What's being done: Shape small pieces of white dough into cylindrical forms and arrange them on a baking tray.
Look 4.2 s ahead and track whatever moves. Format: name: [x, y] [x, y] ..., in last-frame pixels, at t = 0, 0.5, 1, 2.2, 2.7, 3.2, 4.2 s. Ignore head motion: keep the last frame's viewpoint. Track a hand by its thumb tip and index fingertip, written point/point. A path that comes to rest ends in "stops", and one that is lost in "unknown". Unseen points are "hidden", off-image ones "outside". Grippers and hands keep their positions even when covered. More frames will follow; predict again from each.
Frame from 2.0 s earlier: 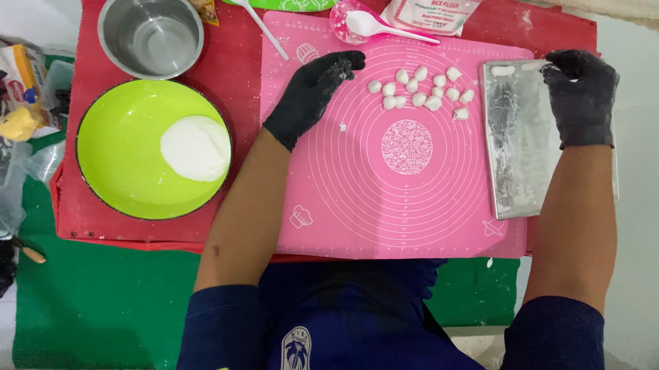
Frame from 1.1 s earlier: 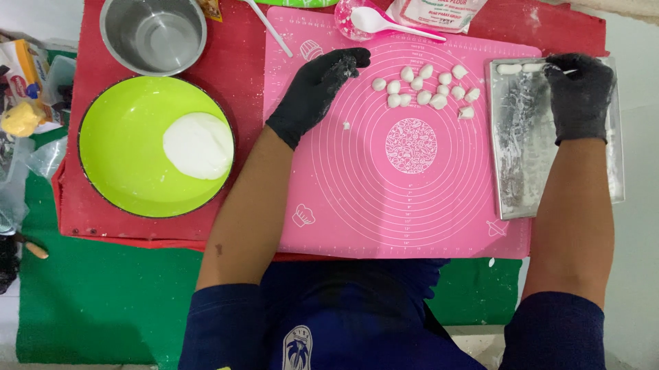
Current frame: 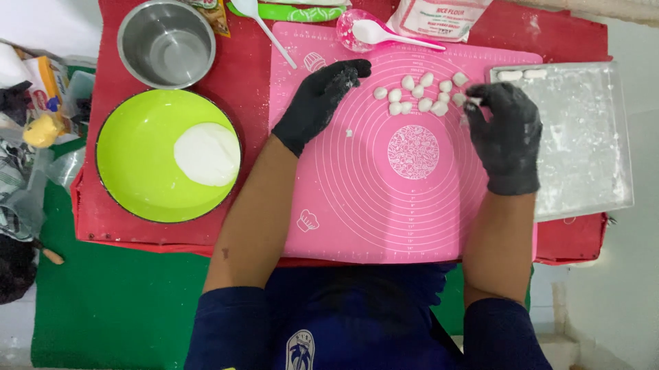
small white dough piece: [465, 120] [464, 123] [456, 128] [452, 143] [446, 131] [440, 175] [427, 184]
left hand: [349, 77]/[365, 63] [349, 73]/[364, 62] [347, 74]/[363, 63] [352, 73]/[366, 62] [359, 73]/[372, 63] stops
right hand: [473, 105]/[471, 91] [466, 126]/[464, 115] [459, 125]/[456, 111] [451, 146]/[446, 137] [444, 132]/[444, 121] [438, 181]/[435, 168] [431, 191]/[423, 175]

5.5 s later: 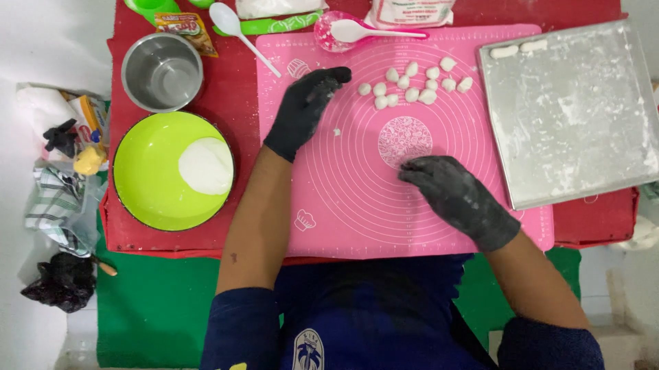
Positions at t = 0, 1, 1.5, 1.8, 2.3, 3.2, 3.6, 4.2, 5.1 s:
small white dough piece: [404, 170] [427, 173] [371, 172] [338, 145] [349, 145] [357, 164] [359, 186] [353, 171] [329, 133]
left hand: [337, 86]/[345, 73] [324, 164]/[315, 124] [347, 194]/[322, 152] [347, 193]/[323, 154] [345, 194]/[324, 154] [349, 195]/[327, 155] [348, 196]/[326, 156] [350, 197]/[326, 156] [354, 198]/[314, 153]
right hand: [413, 182]/[397, 174] [418, 174]/[420, 159] [367, 174]/[360, 164] [338, 142]/[337, 133] [348, 146]/[347, 135] [354, 173]/[351, 155] [361, 192]/[361, 182] [349, 173]/[345, 164] [326, 158]/[326, 143]

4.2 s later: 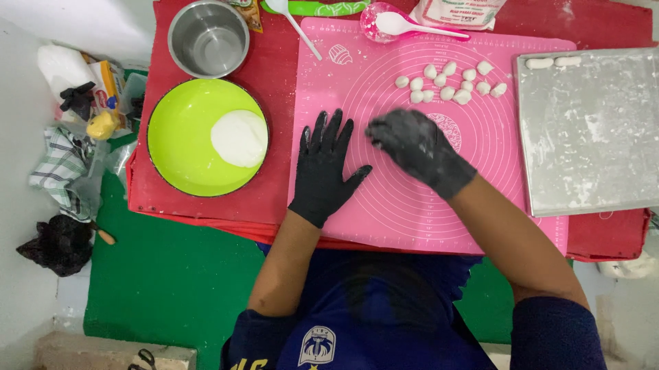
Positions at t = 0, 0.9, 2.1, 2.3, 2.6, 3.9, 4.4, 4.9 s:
small white dough piece: [375, 142] [356, 101] [363, 159] [374, 125] [378, 174] [425, 163] [424, 169] [415, 155]
left hand: [371, 165]/[353, 120] [375, 166]/[341, 115] [377, 173]/[344, 116] [367, 161]/[349, 117] [354, 155]/[351, 119] [374, 178]/[368, 130] stops
right hand: [371, 143]/[368, 133] [350, 126]/[351, 111] [360, 167]/[361, 157] [374, 132]/[368, 124] [384, 160]/[377, 153] [427, 168]/[423, 157] [423, 172]/[419, 158] [416, 159]/[410, 148]

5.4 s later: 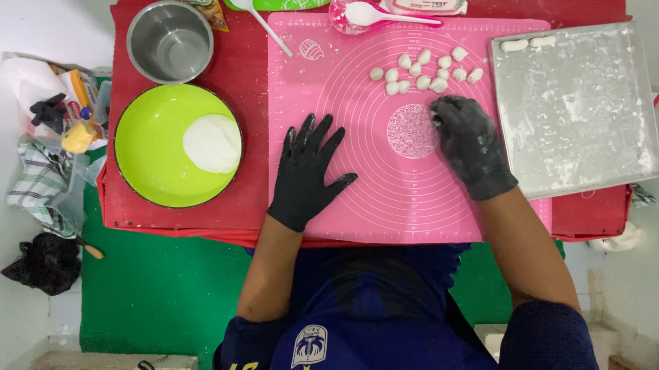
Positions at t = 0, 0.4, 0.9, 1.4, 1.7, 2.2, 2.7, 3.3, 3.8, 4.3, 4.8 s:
small white dough piece: [435, 118] [420, 113] [402, 121] [416, 130] [416, 122] [410, 129] [425, 131] [389, 150] [411, 145] [414, 140] [433, 115]
right hand: [435, 120]/[434, 108] [425, 117]/[418, 104] [398, 127]/[397, 113] [405, 131]/[403, 121] [417, 126]/[414, 115] [416, 130]/[412, 121] [418, 141]/[422, 126] [381, 159]/[382, 145] [402, 149]/[397, 141] [411, 147]/[412, 134] [426, 122]/[428, 104]

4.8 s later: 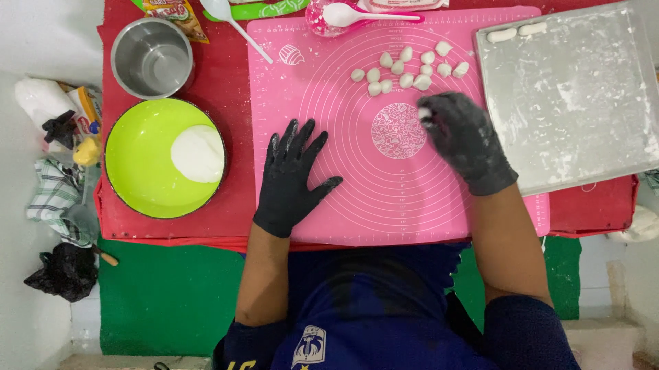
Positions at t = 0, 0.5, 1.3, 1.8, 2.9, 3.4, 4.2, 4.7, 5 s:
small white dough piece: [424, 113] [383, 139] [376, 142] [373, 151] [388, 143] [391, 147] [389, 153] hidden hidden
right hand: [418, 120]/[419, 101] [380, 141]/[374, 130] [375, 142]/[371, 133] [364, 152]/[363, 140] [381, 150]/[379, 134] [383, 154]/[385, 138] [400, 160]/[397, 128] [356, 159]/[357, 92] [366, 182]/[367, 116]

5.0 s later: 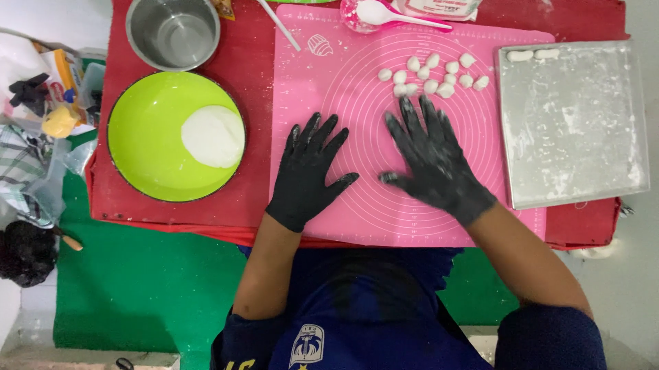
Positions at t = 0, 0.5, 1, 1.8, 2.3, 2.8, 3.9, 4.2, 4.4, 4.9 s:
small white dough piece: hidden hidden hidden [390, 133] [409, 168] [393, 138] [398, 141] [408, 166] [401, 166] [390, 145]
right hand: [379, 180]/[388, 115] [393, 195]/[398, 132] [376, 182]/[389, 118] [359, 143]/[376, 82] [404, 226]/[411, 160] [372, 154]/[379, 87] [380, 175]/[396, 108] [409, 222]/[422, 151] [390, 221]/[400, 155] [372, 182]/[385, 115]

